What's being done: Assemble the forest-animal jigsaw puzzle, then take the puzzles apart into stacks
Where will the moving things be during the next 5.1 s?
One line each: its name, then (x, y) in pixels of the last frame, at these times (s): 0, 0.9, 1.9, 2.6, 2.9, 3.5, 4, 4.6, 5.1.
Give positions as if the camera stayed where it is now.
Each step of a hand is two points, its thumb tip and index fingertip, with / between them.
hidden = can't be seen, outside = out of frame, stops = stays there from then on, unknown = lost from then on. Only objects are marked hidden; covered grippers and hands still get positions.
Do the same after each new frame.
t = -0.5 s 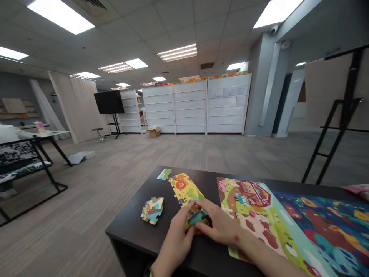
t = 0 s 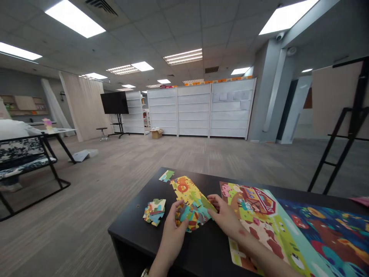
forest-animal jigsaw pieces: (191, 213) (185, 217) (190, 217) (190, 220) (192, 222) (175, 213) (179, 214) (193, 218) (175, 207)
left hand: (190, 218)/(185, 201) (187, 216)/(177, 204) (190, 211)/(181, 200) (183, 208)/(175, 200) (185, 209)/(181, 202) (176, 208)/(168, 201) (181, 211)/(179, 202) (187, 203)/(190, 203) (167, 204)/(163, 195)

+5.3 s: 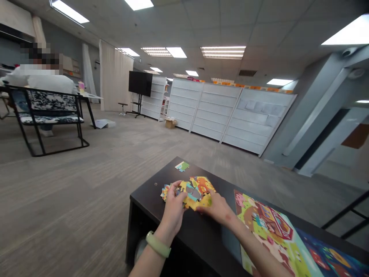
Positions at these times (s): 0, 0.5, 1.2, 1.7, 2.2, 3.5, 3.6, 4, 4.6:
forest-animal jigsaw pieces: (189, 194) (199, 205) (202, 209) (200, 210) (183, 189) (178, 188) (178, 188) (182, 191) (202, 212)
orange lion jigsaw section: (203, 185) (203, 185) (203, 185) (203, 185) (203, 202) (212, 236) (211, 234) (218, 235) (207, 215)
left hand: (188, 193)/(183, 183) (198, 204)/(195, 192) (202, 206)/(197, 195) (205, 201)/(195, 193) (184, 183)/(176, 178) (180, 182)/(172, 176) (180, 182)/(172, 176) (183, 186)/(176, 179) (207, 205)/(197, 195)
right hand: (200, 209)/(207, 192) (222, 216)/(223, 201) (219, 226)/(218, 207) (205, 192)/(201, 186) (199, 211)/(201, 191) (214, 234)/(220, 246) (214, 235)/(219, 244) (235, 251)/(220, 241) (220, 225)/(206, 218)

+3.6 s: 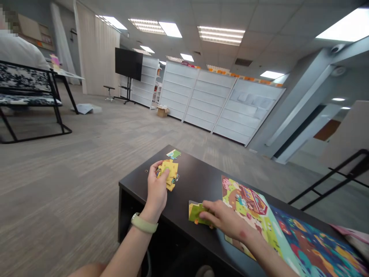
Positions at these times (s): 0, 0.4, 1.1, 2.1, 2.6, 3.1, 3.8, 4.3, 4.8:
forest-animal jigsaw pieces: (169, 174) (172, 176) (192, 195) (205, 196) (203, 197) (202, 197) (200, 200) (170, 175) (156, 163)
green and white jigsaw section: (174, 154) (174, 154) (174, 154) (174, 154) (174, 154) (174, 154) (174, 154) (174, 153) (190, 168)
orange lion jigsaw section: (199, 213) (205, 214) (196, 197) (210, 191) (205, 193) hidden hidden hidden hidden
left hand: (170, 168)/(163, 162) (174, 171)/(167, 165) (196, 189)/(187, 180) (212, 194)/(200, 182) (208, 190)/(196, 180) (206, 194)/(196, 180) (201, 193)/(194, 184) (164, 163)/(161, 165) (152, 151)/(149, 152)
right hand: (201, 214)/(205, 222) (219, 226)/(206, 219) (207, 206)/(195, 200) (214, 187)/(208, 185) (211, 188)/(210, 189) (236, 178)/(229, 182) (220, 181)/(220, 197) (175, 152)/(177, 152) unknown

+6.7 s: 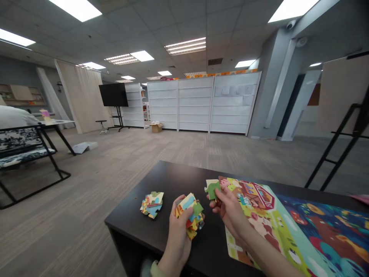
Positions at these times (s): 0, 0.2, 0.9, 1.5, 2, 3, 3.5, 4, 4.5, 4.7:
forest-animal jigsaw pieces: (191, 215) (190, 214) (198, 210) (196, 216) (191, 218) (196, 212) (194, 208) (166, 191) (164, 188) (167, 180)
small pile of colorful jigsaw pieces: (152, 204) (152, 204) (154, 201) (178, 205) hidden hidden hidden hidden hidden hidden
green and white jigsaw section: (213, 189) (193, 208) hidden hidden hidden hidden hidden hidden hidden hidden
left hand: (193, 205)/(185, 197) (187, 204)/(182, 196) (156, 196)/(149, 189) (180, 214)/(181, 191) (177, 196)/(181, 189) (197, 225)/(190, 191) (195, 222)/(190, 193) (166, 185)/(162, 179) (165, 195)/(166, 181) (167, 188)/(166, 175)
right hand: (211, 190)/(212, 191) (197, 206)/(200, 199) (201, 219)/(196, 202) (198, 225)/(193, 204) (193, 241)/(190, 200) (196, 201)/(193, 191) (196, 222)/(192, 189) (202, 220)/(192, 197) (201, 223)/(191, 211) (224, 243)/(214, 235)

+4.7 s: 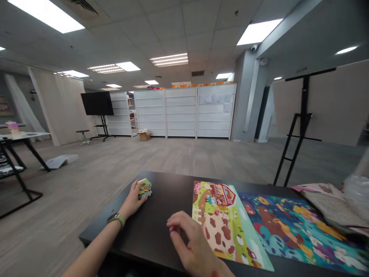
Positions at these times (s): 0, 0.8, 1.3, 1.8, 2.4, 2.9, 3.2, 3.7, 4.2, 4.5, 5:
farm jigsaw puzzle: (222, 214) (205, 213) (193, 205) (189, 203) (190, 196) (189, 197) (190, 200) stops
left hand: (144, 196)/(144, 184) (204, 258)/(207, 239) (189, 234)/(189, 220) (182, 235)/(185, 227) (182, 214)/(185, 205) (175, 238)/(180, 217) (175, 240)/(179, 231) (168, 207)/(173, 203) (184, 227)/(186, 211) (180, 220)/(182, 213) outside/(195, 255)

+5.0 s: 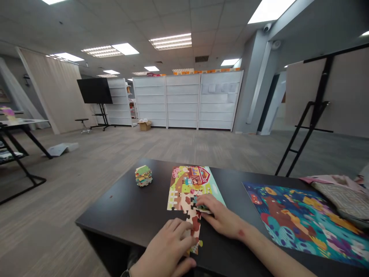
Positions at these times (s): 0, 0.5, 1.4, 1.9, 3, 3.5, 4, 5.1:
left hand: (196, 272)/(199, 244) (197, 271)/(203, 254) (212, 259)/(209, 227) (186, 230)/(186, 211) (178, 211)/(175, 197) (178, 200)/(178, 187) (177, 199)/(178, 187) (180, 198)/(181, 186)
right hand: (203, 216)/(195, 209) (200, 227)/(192, 221) (207, 196)/(207, 193) (202, 219)/(197, 202) (221, 205)/(211, 200) (219, 196)/(216, 189) (219, 190)/(218, 189) (209, 206)/(205, 199)

